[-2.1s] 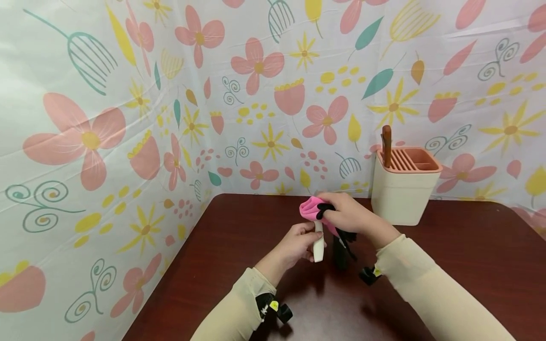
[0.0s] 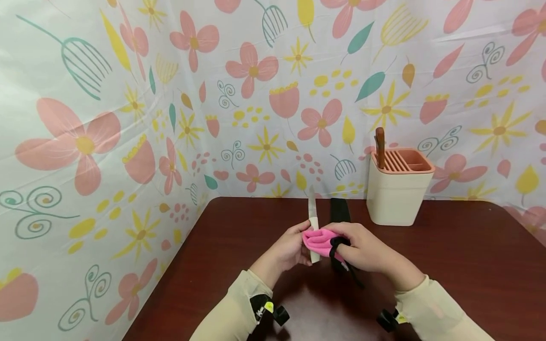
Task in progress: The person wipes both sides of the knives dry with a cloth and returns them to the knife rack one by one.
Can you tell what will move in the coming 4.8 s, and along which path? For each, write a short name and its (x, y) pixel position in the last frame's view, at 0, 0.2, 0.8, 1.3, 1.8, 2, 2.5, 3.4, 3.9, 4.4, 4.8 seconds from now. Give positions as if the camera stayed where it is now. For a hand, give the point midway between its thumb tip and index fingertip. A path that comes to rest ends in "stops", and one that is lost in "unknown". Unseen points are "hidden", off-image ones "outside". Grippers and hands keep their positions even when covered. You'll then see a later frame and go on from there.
white-handled paring knife: (314, 223) (313, 223) (316, 225) (315, 224) (317, 227) (317, 227) (314, 225) (313, 224) (320, 233) (317, 223) (312, 223)
pink and black cloth: (323, 242) (323, 248) (323, 259) (329, 240) (321, 232) (321, 233) (322, 245) (327, 261) (328, 227) (323, 237) (321, 247)
right hand: (337, 242) (337, 247) (338, 259) (340, 238) (333, 231) (332, 233) (334, 246) (334, 256) (338, 227) (335, 236) (334, 247)

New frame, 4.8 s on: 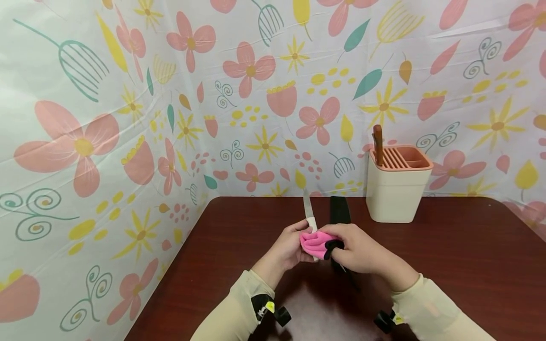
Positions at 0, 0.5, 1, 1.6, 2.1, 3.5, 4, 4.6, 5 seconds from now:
white-handled paring knife: (311, 222) (311, 222) (306, 217) (305, 215) (304, 215) (305, 207) (338, 163) (380, 128) (382, 130)
pink and black cloth: (320, 244) (320, 250) (320, 252) (399, 254) (434, 268) (446, 272) (470, 287) stops
left hand: (324, 224) (321, 226) (318, 223) (316, 219) (314, 219) (306, 202) (341, 151) (392, 118) (395, 121)
right hand: (332, 245) (330, 250) (335, 251) (408, 250) (447, 264) (445, 265) (443, 198) (420, 178) (414, 177)

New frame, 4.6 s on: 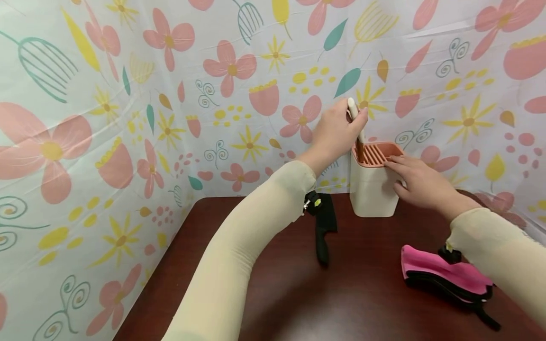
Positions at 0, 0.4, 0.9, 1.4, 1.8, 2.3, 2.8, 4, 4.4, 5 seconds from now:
white-handled paring knife: (358, 126) (361, 128) (365, 136) (369, 143) (374, 145) (373, 143) (363, 146) stops
pink and black cloth: (445, 276) (445, 276) (445, 276) (445, 276) (445, 276) (445, 276) (445, 276) (445, 276) (420, 269) (419, 266)
left hand: (370, 116) (373, 119) (377, 132) (382, 143) (383, 144) (382, 143) (379, 146) (326, 228) (329, 243) (329, 239)
right hand: (399, 174) (393, 173) (392, 172) (392, 172) (392, 172) (393, 172) (393, 172) (423, 249) (432, 270) (433, 268)

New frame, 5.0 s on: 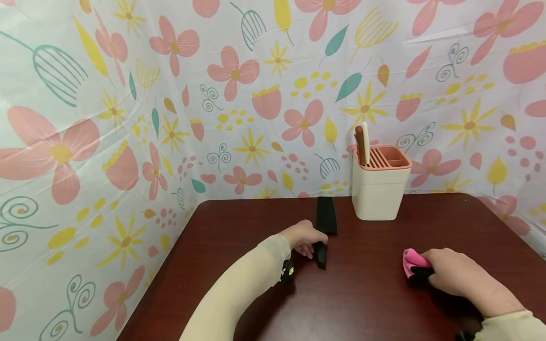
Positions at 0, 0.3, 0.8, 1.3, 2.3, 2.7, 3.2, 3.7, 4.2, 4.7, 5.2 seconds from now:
pink and black cloth: (420, 267) (420, 267) (421, 265) (424, 256) (334, 155) (306, 166) (304, 169) (301, 185) (298, 197) (297, 206) (301, 210)
large black knife: (326, 229) (324, 227) (322, 224) (318, 222) (315, 206) (310, 208) (306, 208) (302, 209) (297, 212) (299, 210) (301, 209)
left hand: (331, 241) (328, 239) (327, 231) (326, 228) (325, 213) (323, 213) (319, 212) stops
right hand: (435, 271) (435, 270) (430, 267) (436, 256) (347, 155) (323, 165) (319, 168) (317, 184) (315, 197) (316, 208) (318, 211)

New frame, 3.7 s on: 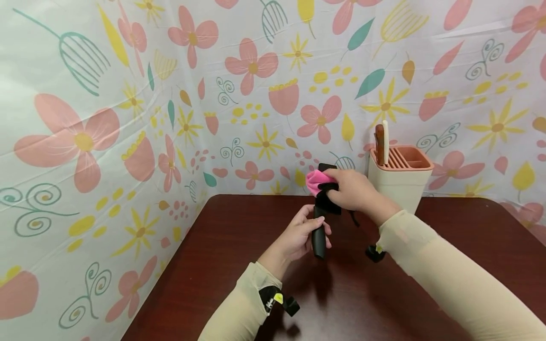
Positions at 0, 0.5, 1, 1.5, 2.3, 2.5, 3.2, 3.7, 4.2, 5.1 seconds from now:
pink and black cloth: (321, 184) (318, 196) (318, 205) (324, 210) (328, 166) (324, 168) (321, 174) (323, 191) (324, 206) (329, 215)
left hand: (333, 213) (330, 213) (331, 212) (334, 215) (334, 217) (334, 216) (331, 216) (332, 217) (333, 220) (334, 225)
right hand: (334, 183) (332, 197) (333, 207) (336, 211) (341, 165) (339, 166) (335, 173) (337, 191) (337, 207) (339, 218)

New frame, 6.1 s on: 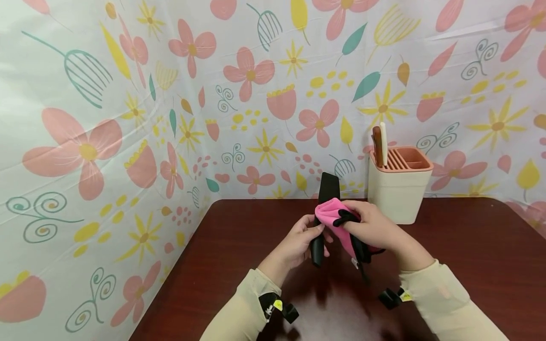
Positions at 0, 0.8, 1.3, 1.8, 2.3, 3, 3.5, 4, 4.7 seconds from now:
pink and black cloth: (339, 221) (330, 169) (323, 176) (322, 193) (319, 205) (325, 213) (348, 214) (354, 214) (356, 213)
large black knife: (324, 217) (327, 215) (324, 214) (322, 215) (319, 215) (318, 212) (316, 207) (313, 208) (306, 205)
right hand: (346, 217) (341, 171) (334, 176) (333, 193) (328, 205) (335, 215) (357, 205) (365, 203) (367, 204)

